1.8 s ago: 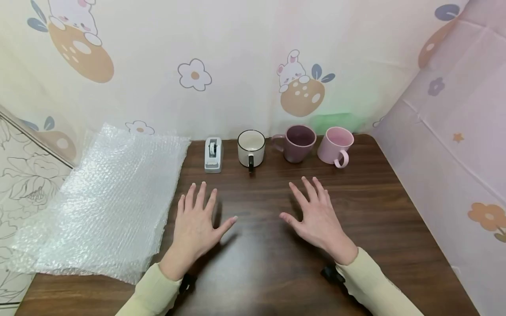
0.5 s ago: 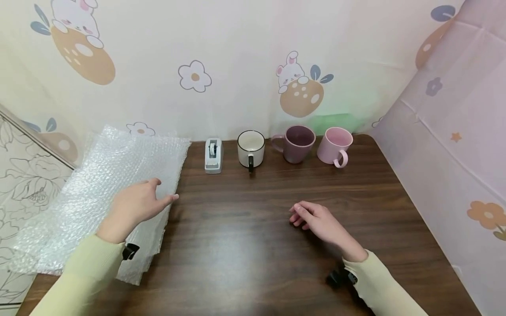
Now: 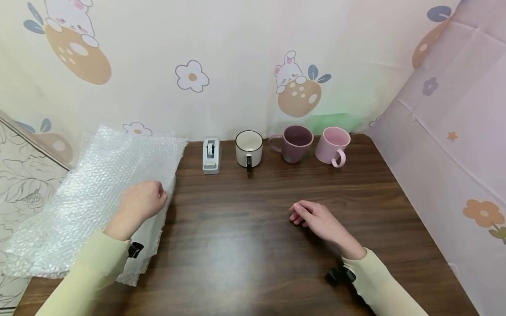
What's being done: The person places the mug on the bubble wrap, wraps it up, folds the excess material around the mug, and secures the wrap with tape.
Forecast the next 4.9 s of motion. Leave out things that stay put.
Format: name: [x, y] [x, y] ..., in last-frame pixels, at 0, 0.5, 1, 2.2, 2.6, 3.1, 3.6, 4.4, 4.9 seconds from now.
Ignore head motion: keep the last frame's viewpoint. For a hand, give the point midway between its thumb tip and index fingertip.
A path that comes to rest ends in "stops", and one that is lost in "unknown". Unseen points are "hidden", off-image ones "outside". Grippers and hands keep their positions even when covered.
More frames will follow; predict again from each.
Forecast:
bubble wrap sheet: [111, 202] [105, 201] [112, 194] [251, 211] [256, 224] [263, 236] stops
left hand: [168, 197] [156, 189] [162, 186] [247, 278] [252, 293] [252, 272] [233, 239] unknown
right hand: [300, 209] [299, 210] [299, 209] [316, 190] [322, 209] [332, 219] [336, 219] [332, 186] [279, 172]

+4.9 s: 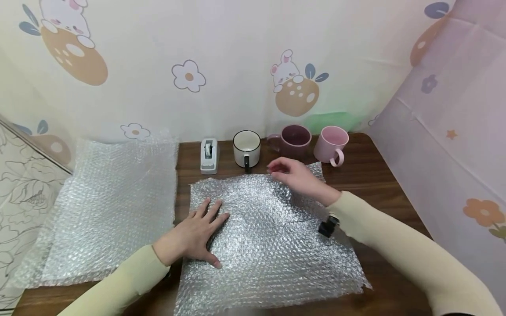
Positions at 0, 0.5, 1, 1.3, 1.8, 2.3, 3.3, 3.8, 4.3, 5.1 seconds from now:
bubble wrap sheet: [265, 237] [265, 237] [265, 237] [265, 237] [265, 237] [265, 237] [265, 237] [265, 237] [260, 239] [251, 243]
white mug with black rim and handle: [247, 148] [247, 148] [245, 149] [243, 148] [244, 146] [258, 186] [256, 209] [256, 210] [256, 210] [244, 216]
left hand: [233, 239] [232, 239] [230, 239] [229, 238] [228, 238] [228, 237] [225, 225] [204, 182] [205, 186] [225, 185]
right hand: [277, 172] [253, 165] [255, 164] [259, 161] [264, 162] [286, 204] [286, 223] [278, 215] [273, 211] [260, 218]

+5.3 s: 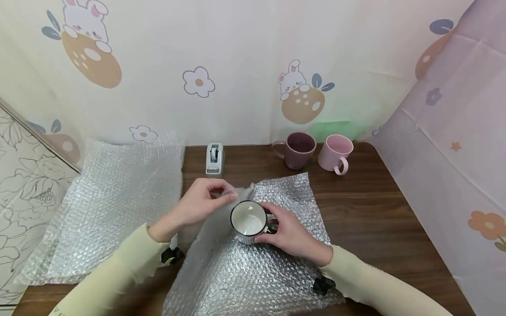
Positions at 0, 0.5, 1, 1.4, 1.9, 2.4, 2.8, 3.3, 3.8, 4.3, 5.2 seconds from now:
left hand: [244, 199] [258, 228] [254, 232] [257, 233] [256, 234] [261, 230] [262, 226] [259, 213] [262, 228] [261, 230] [235, 218]
right hand: [262, 223] [263, 222] [268, 219] [317, 189] [306, 194] [287, 196] [289, 192] [286, 196] [284, 202] [284, 211] [277, 223]

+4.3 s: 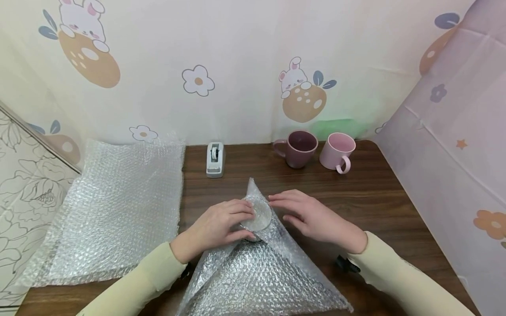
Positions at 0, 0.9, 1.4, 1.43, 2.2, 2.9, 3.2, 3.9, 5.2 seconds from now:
bubble wrap sheet: [257, 252] [256, 252] [256, 253] [256, 253] [262, 250] [267, 242] stops
left hand: [261, 231] [235, 219] [217, 255] [217, 256] [232, 242] [239, 213] [238, 207] [249, 216] [258, 224]
right hand: [285, 212] [278, 223] [278, 222] [278, 222] [278, 222] [277, 222] [278, 214] [273, 213] [273, 220]

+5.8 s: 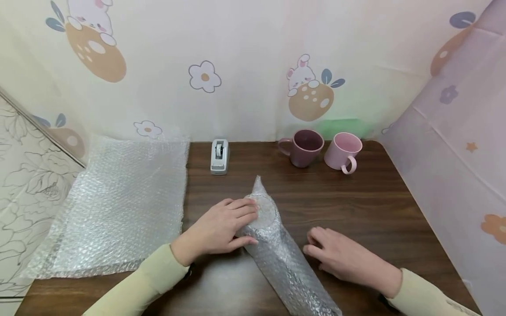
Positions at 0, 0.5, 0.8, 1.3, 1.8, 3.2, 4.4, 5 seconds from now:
bubble wrap sheet: [273, 241] [272, 241] [269, 237] [265, 224] [264, 222] [262, 223] [256, 222] [256, 222]
left hand: [266, 230] [267, 228] [268, 228] [269, 226] [264, 231] [269, 232] [230, 171] [223, 164]

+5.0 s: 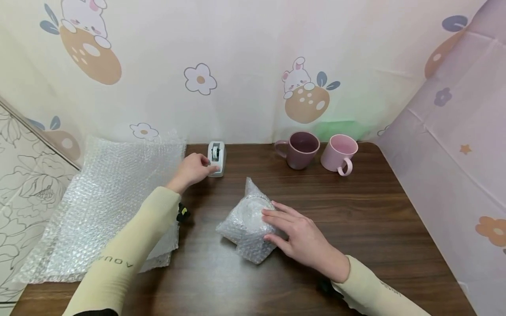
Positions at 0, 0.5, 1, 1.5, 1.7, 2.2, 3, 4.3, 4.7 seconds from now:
strip of clear tape: hidden hidden hidden hidden hidden hidden [214, 161] [210, 176] [209, 182]
left hand: [219, 166] [223, 168] [223, 166] [224, 166] [222, 163] [222, 160] [222, 157] [217, 178] [218, 172]

